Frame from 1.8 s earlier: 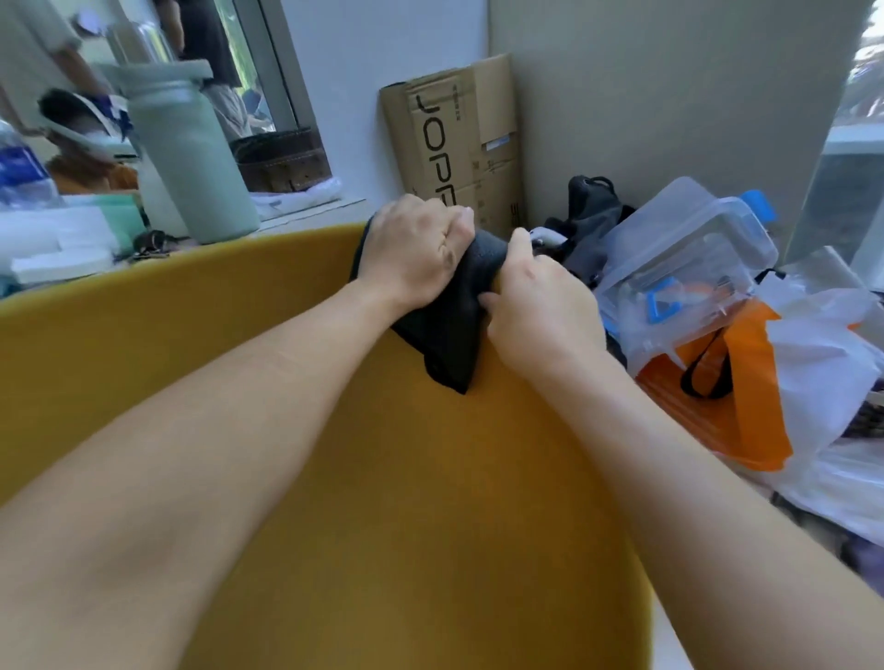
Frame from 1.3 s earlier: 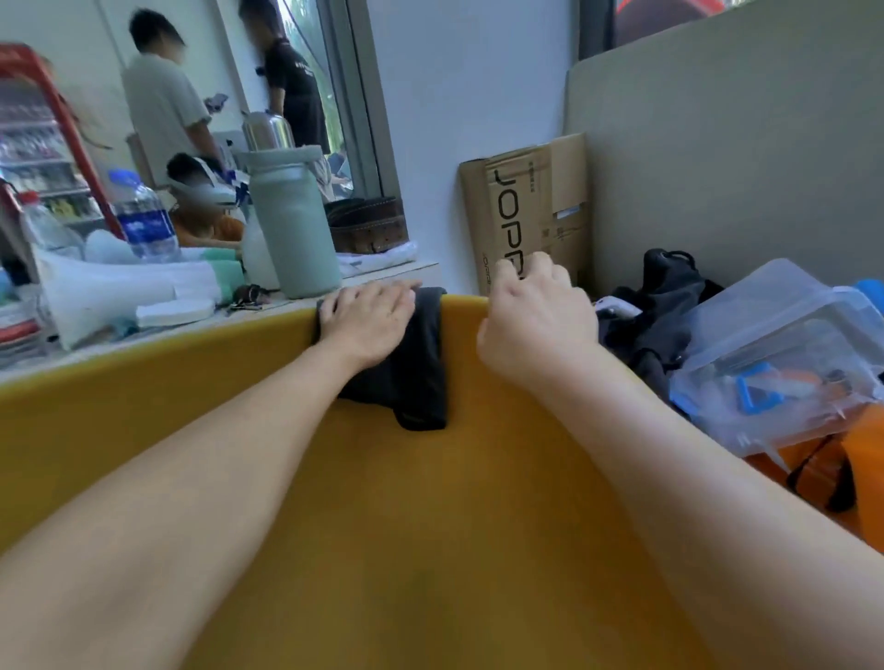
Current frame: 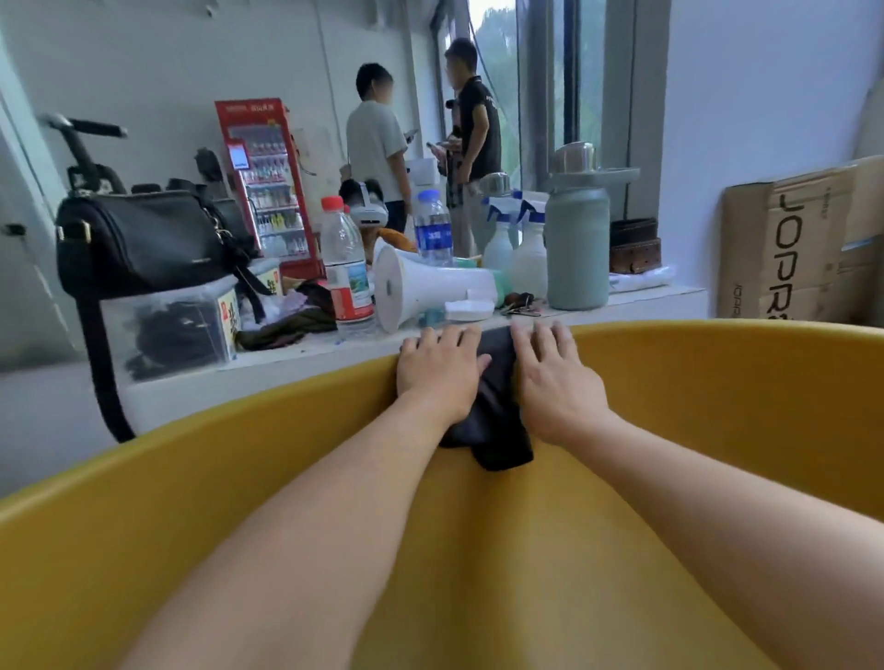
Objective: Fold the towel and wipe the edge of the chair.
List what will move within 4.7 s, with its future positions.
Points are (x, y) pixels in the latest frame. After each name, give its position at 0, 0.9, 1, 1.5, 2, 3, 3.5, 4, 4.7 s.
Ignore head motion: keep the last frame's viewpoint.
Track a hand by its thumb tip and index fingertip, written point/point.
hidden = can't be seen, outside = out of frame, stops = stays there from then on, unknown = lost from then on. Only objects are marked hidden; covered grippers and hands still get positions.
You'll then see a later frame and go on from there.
gray and green towel: (489, 401) (238, 456) (100, 506) outside hidden hidden hidden outside outside
left hand: (487, 349)/(472, 325) outside/(31, 479) outside outside outside unknown
right hand: (527, 383)/(528, 317) (214, 417)/(212, 390) (75, 483)/(49, 460) outside unknown

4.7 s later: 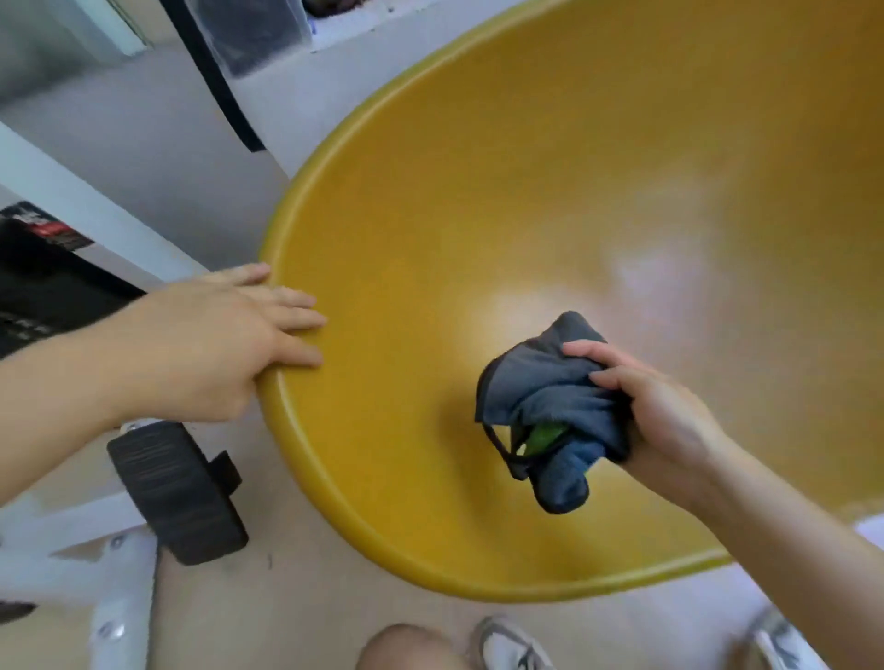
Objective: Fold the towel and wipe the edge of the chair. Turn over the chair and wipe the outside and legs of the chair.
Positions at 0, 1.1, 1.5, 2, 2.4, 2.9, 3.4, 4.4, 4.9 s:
gray and green towel: (552, 407) hidden hidden hidden hidden hidden outside outside outside
yellow plastic chair: (635, 276) (708, 462) (712, 508) (620, 425) (656, 429) (602, 406) stops

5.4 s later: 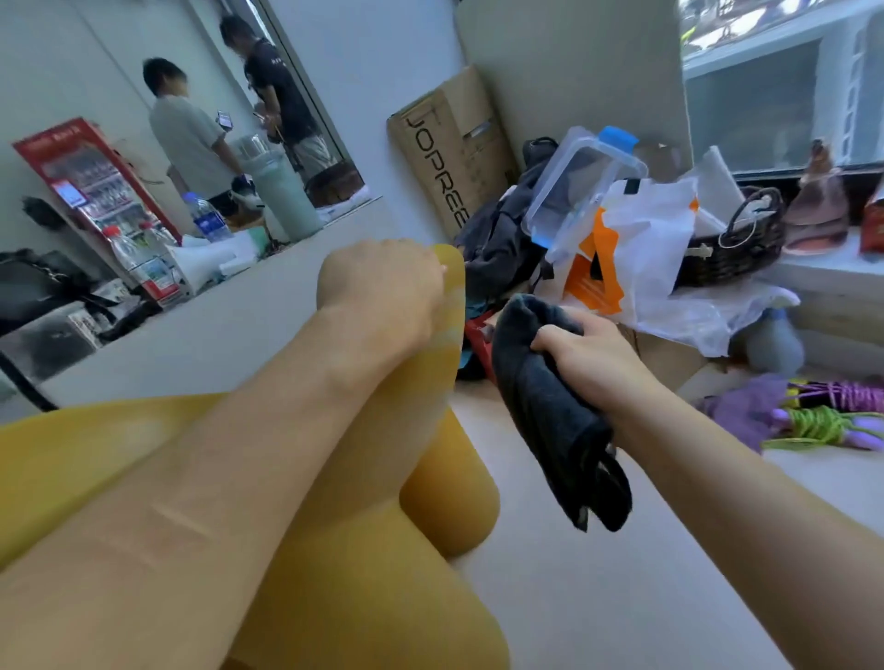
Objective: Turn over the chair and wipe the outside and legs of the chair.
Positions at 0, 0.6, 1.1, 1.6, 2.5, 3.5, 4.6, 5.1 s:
gray and green towel: (559, 407) (433, 475) (423, 441) (422, 424) (379, 489) (405, 420) (351, 400) (398, 412)
yellow plastic chair: (318, 497) (208, 566) (194, 559) (185, 578) (210, 576) (214, 568) (221, 554) (220, 551)
left hand: (433, 263)/(411, 260) (328, 369)/(299, 381) (408, 345)/(390, 348) (407, 352)/(385, 362) (371, 333)/(372, 355) (404, 326)/(400, 337) (316, 326)/(314, 362) (276, 339)/(258, 389)
right hand: (541, 340)/(525, 339) (422, 410)/(401, 401) (415, 387)/(419, 374) (418, 360)/(417, 335) (412, 426)/(421, 410) (366, 379)/(408, 326) (328, 353)/(348, 329) (385, 356)/(392, 351)

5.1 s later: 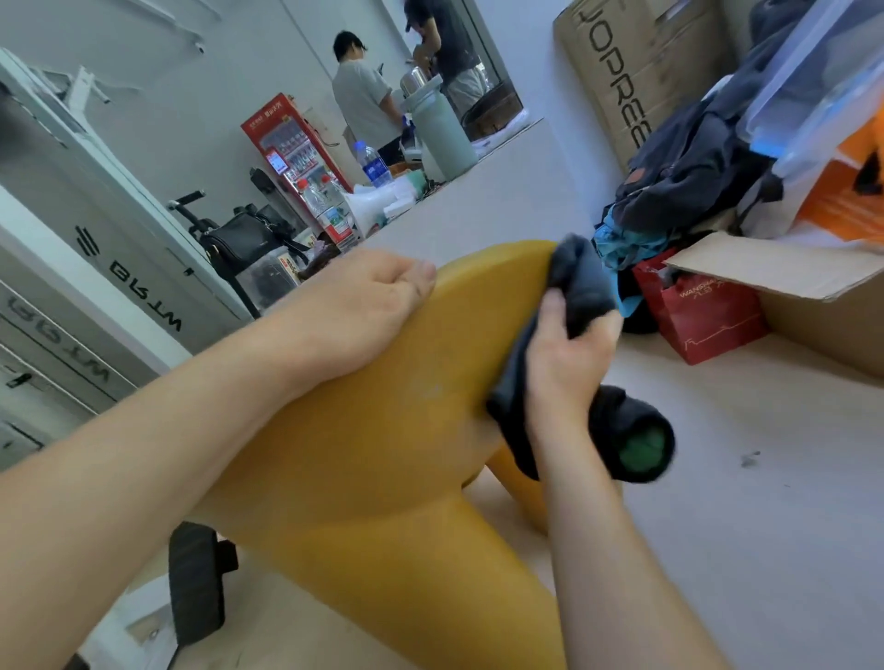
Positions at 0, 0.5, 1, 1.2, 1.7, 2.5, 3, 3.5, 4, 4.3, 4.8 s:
gray and green towel: (566, 352) (567, 385) (533, 365) (544, 360) (527, 357) (623, 406) (637, 479) (604, 413) (561, 333) (534, 347) (539, 407)
yellow plastic chair: (387, 463) (389, 443) (397, 449) (406, 433) (413, 432) (384, 434) (384, 434) (384, 434) (386, 381) (433, 376) (507, 375)
left hand: (442, 257)/(423, 313) (455, 257)/(425, 306) (471, 212)/(453, 260) (482, 208)/(467, 258) (464, 226)/(482, 241) (561, 403)/(580, 333) (558, 500)/(558, 435) (544, 319)/(578, 301) (445, 243)/(470, 220) (538, 205)/(513, 225) (551, 199)/(520, 206)
right hand: (554, 287)/(563, 281) (564, 324)/(566, 331) (499, 287)/(515, 272) (545, 317)/(557, 317) (522, 310)/(531, 311) (621, 327)/(597, 319) (646, 364)/(608, 342) (587, 340)/(589, 315) (578, 246)/(583, 251) (541, 255)/(545, 238) (558, 360)/(550, 362)

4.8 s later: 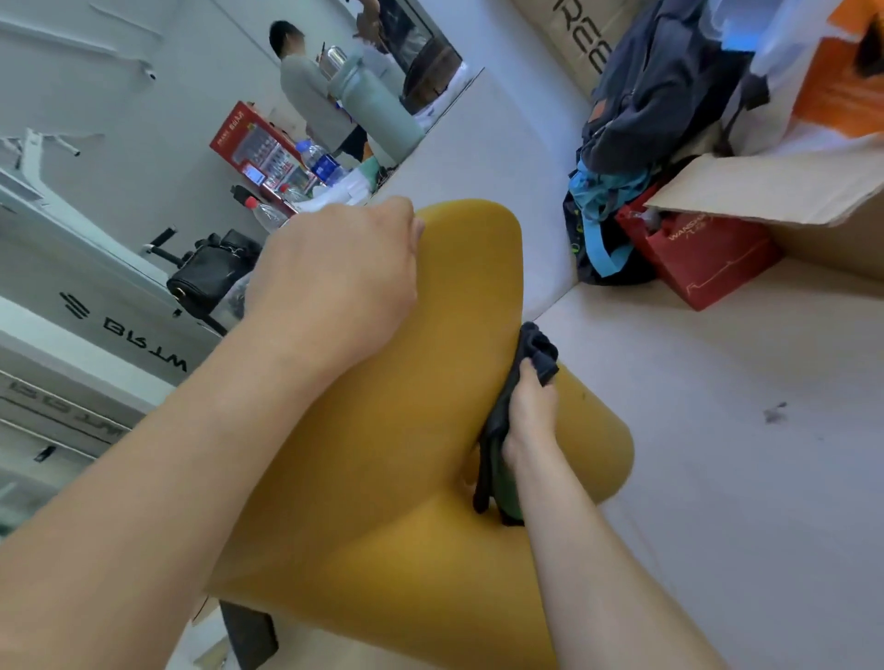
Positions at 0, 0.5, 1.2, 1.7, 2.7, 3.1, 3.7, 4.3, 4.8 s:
gray and green towel: (511, 414) (489, 358) (348, 443) (495, 432) (466, 443) (319, 480) (405, 369) (369, 404) (455, 403)
yellow plastic chair: (387, 456) (323, 487) (227, 552) (258, 567) (292, 492) (284, 488) (252, 502) (197, 539) (237, 537)
left hand: (421, 204)/(402, 213) (315, 288)/(329, 340) (248, 363)/(276, 354) (221, 356)/(269, 305) (262, 350)/(289, 372) (255, 325)/(247, 388) (257, 348)/(275, 288) (120, 470)/(198, 422) (176, 418)/(238, 395)
right hand: (522, 359)/(517, 360) (501, 304)/(511, 287) (292, 409)/(318, 321) (512, 396)/(522, 378) (477, 373)/(512, 347) (325, 411)/(326, 320) (375, 248)/(371, 223) (332, 319)/(359, 264) (439, 293)/(439, 249)

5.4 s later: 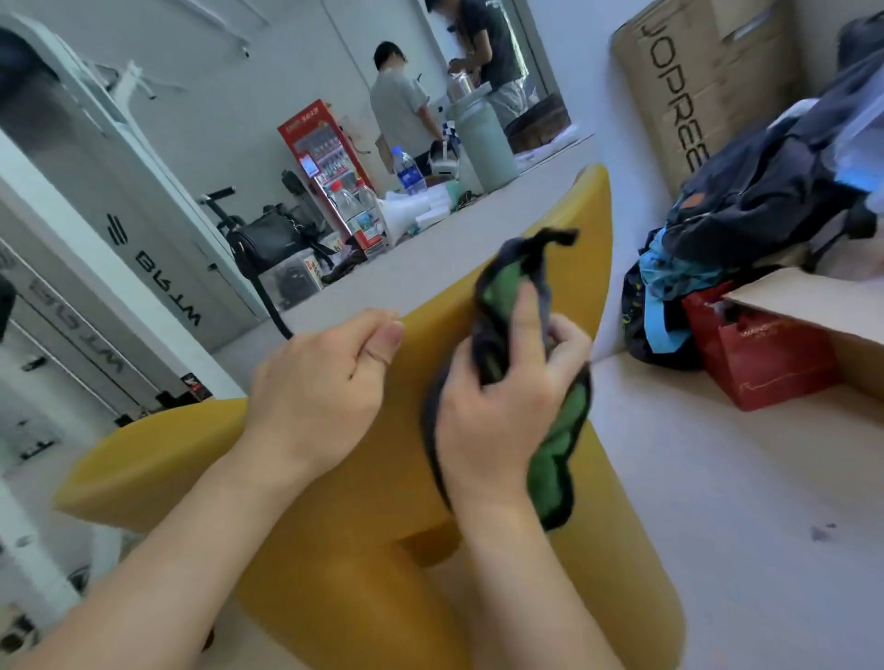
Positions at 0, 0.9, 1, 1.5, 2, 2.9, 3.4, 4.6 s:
gray and green towel: (511, 373) (539, 341) (478, 389) (494, 446) (486, 445) (433, 478) (366, 448) (405, 503)
yellow plastic chair: (387, 477) (373, 467) (359, 479) (342, 485) (313, 480) (313, 480) (305, 506) (318, 534)
left hand: (398, 314)/(410, 335) (419, 291)/(422, 317) (426, 290)/(424, 324) (390, 336)/(412, 296) (364, 492)/(401, 481) (355, 532)/(385, 464) (302, 376)/(342, 354) (320, 372)/(338, 392)
right hand: (484, 332)/(524, 278) (519, 320)/(538, 256) (440, 400)/(455, 307) (468, 438)/(484, 363) (457, 407)/(487, 362) (422, 447)/(461, 397) (367, 416)/(369, 350) (397, 382)/(414, 338)

